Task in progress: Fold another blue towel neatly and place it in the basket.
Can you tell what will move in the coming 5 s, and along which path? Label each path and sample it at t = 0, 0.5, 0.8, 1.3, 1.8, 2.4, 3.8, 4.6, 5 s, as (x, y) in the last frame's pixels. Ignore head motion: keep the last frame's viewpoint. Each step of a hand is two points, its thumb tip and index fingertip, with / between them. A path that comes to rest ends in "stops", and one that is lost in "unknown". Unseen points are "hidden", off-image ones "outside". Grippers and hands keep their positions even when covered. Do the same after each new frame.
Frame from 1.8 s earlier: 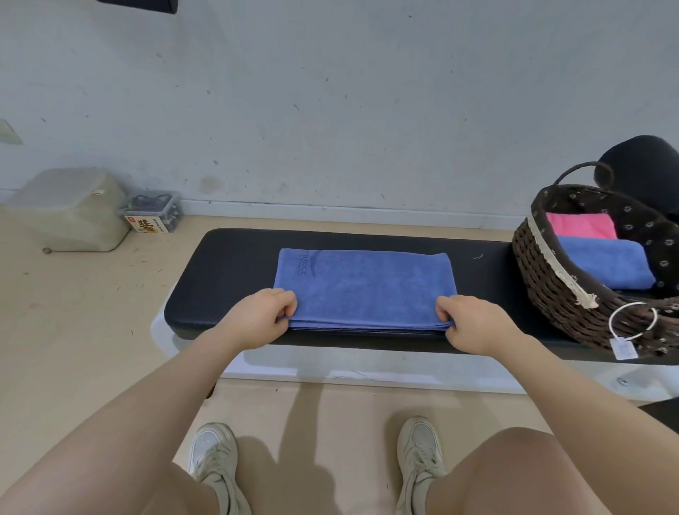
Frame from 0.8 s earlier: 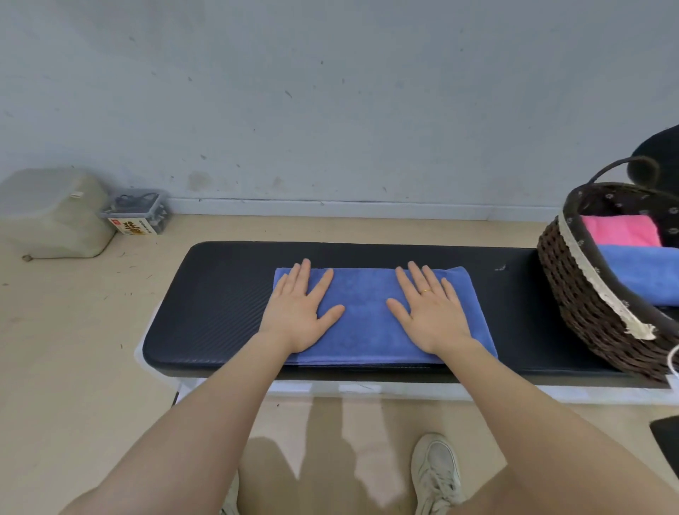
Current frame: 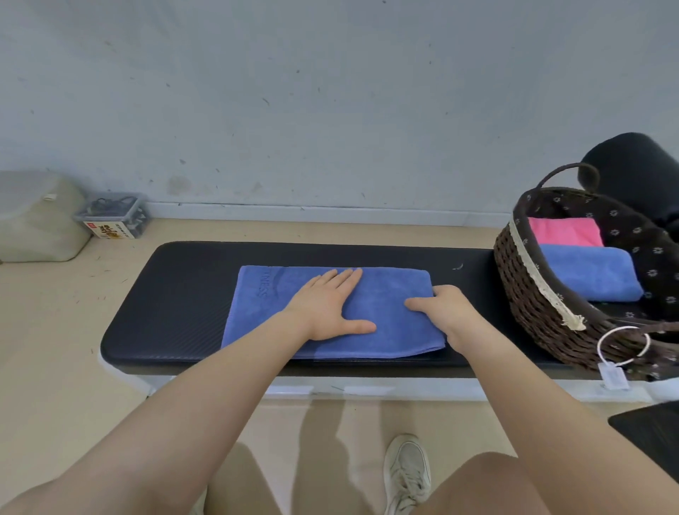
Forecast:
blue towel: (339, 312) (366, 310) (318, 325) (308, 313) (318, 314) (355, 307) (322, 343) (663, 238) (648, 297)
left hand: (373, 325)/(360, 267) (377, 338)/(366, 264) (301, 261)/(322, 272) (288, 279)/(278, 260) (320, 315)/(300, 277) (368, 354)/(357, 282) (309, 314)/(315, 295) (576, 241)/(577, 197) (605, 297)/(593, 269)
right hand: (408, 303)/(408, 305) (408, 269)/(406, 247) (318, 279)/(335, 245) (319, 323)/(333, 276) (346, 305)/(364, 294) (374, 283)/(375, 279) (328, 368)/(344, 343) outside/(656, 213) (644, 284)/(656, 284)

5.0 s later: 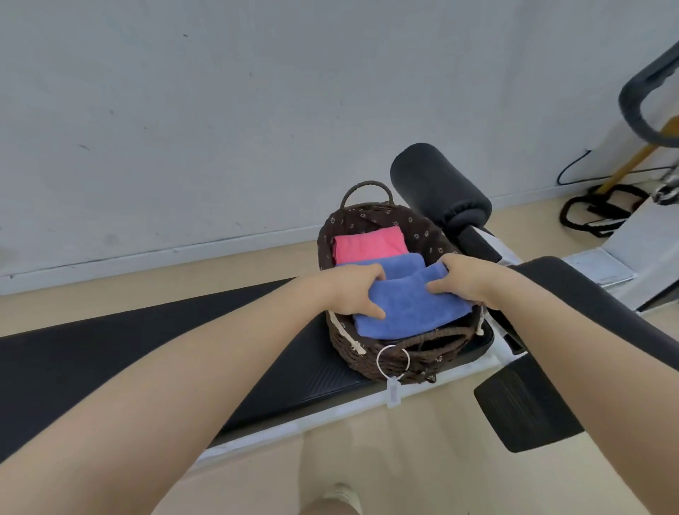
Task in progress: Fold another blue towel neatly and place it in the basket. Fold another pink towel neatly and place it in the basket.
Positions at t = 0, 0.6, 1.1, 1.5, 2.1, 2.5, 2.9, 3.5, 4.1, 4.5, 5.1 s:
blue towel: (414, 305) (407, 319) (395, 318) (385, 319) (393, 315) stops
left hand: (386, 311)/(382, 282) (382, 332)/(371, 298) (389, 326)/(372, 332) (371, 330)/(357, 327) outside outside unknown
right hand: (424, 287)/(436, 283) (426, 306)/(434, 283) (424, 323)/(406, 334) (405, 313)/(410, 320) (44, 419)/(60, 430) outside unknown

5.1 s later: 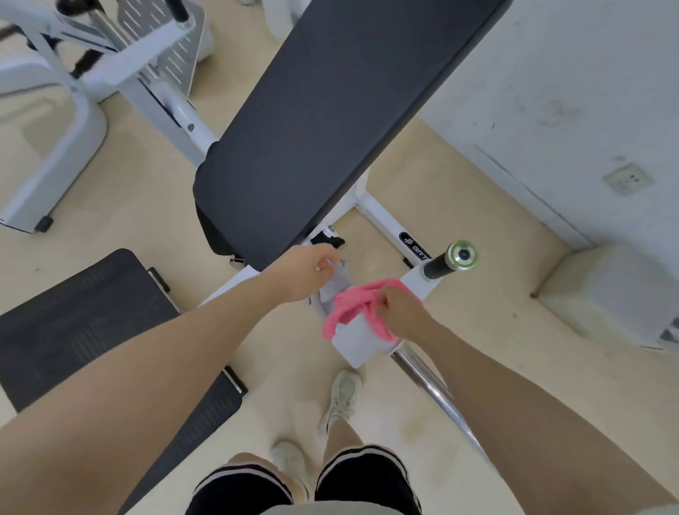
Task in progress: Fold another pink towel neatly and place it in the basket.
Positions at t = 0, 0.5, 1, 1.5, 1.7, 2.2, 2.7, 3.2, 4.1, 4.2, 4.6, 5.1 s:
pink towel: (361, 306) (366, 333) (304, 424) outside outside outside hidden outside outside outside outside outside
left hand: (328, 266)/(337, 263) (340, 286)/(345, 257) (255, 397)/(225, 417) unknown
right hand: (374, 299)/(368, 310) (339, 265)/(325, 268) unknown

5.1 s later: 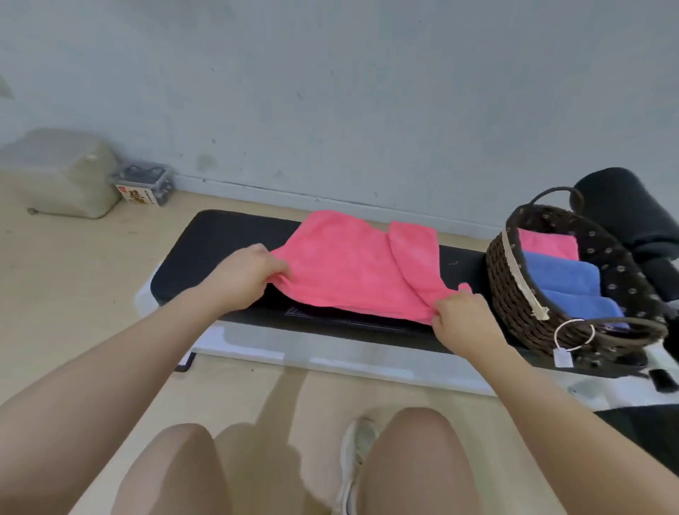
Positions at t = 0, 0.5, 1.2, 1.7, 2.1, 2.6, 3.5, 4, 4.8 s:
pink towel: (361, 268) (344, 294) (327, 292) (279, 291) (253, 280) (279, 271) (310, 284) (307, 280) (318, 278)
left hand: (262, 271)/(286, 275) (254, 299)/(257, 296) (249, 269)/(238, 273) (192, 270)/(184, 280) (153, 264)/(148, 271) (259, 271)/(278, 264) (397, 347)/(390, 282) (416, 273)/(411, 248) (414, 249)/(413, 229)
right hand: (441, 310)/(448, 323) (360, 302)/(370, 308) (270, 272)/(265, 270) (249, 213)/(238, 212) (197, 209)/(189, 203) (305, 234)/(299, 221) (462, 351)/(470, 353) (457, 264)/(452, 260) (436, 241)/(442, 220)

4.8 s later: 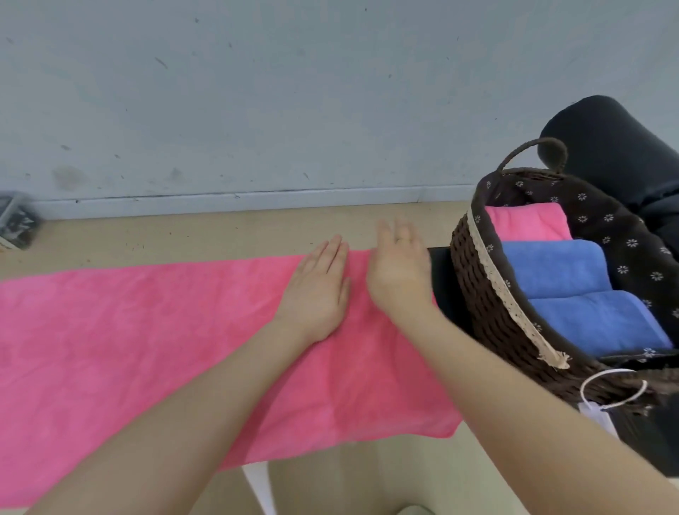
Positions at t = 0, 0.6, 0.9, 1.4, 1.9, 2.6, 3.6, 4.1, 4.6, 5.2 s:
pink towel: (212, 356) (182, 365) (192, 374) (202, 377) (169, 404) (97, 385) (32, 434) (31, 425) (36, 419) (34, 414)
left hand: (351, 274)/(345, 240) (323, 342)/(298, 291) (367, 404)/(358, 346) (375, 435)/(386, 366) (335, 441)/(342, 374) outside outside outside outside outside
right hand: (380, 252)/(383, 218) (396, 360)/(416, 313) (448, 382)/(474, 383) (455, 406)/(488, 400) (426, 388)/(447, 416) (36, 436)/(11, 429) outside outside outside outside

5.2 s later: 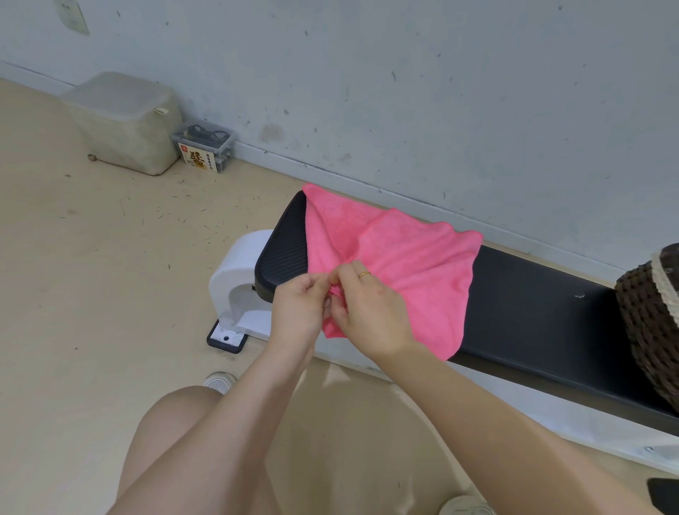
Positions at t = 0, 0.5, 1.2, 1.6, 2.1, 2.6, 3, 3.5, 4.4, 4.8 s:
pink towel: (395, 265) (437, 284) (580, 354) (644, 286) (594, 128) (503, 256) (495, 294) (521, 326) (469, 289) (477, 288)
left hand: (332, 277)/(340, 292) (416, 232)/(437, 241) (440, 189)/(473, 211) (529, 64)/(552, 57) (492, 21)/(512, 12) (412, 221)/(418, 225) (399, 309)/(399, 304) (426, 346)/(406, 342) (407, 228)/(397, 242) (401, 239)/(383, 243)
right hand: (335, 292)/(335, 279) (467, 292)/(455, 265) outside outside outside (601, 302)/(589, 297) (583, 381)/(580, 375) (625, 390)/(643, 402) (558, 268)/(548, 274) (566, 276)/(562, 297)

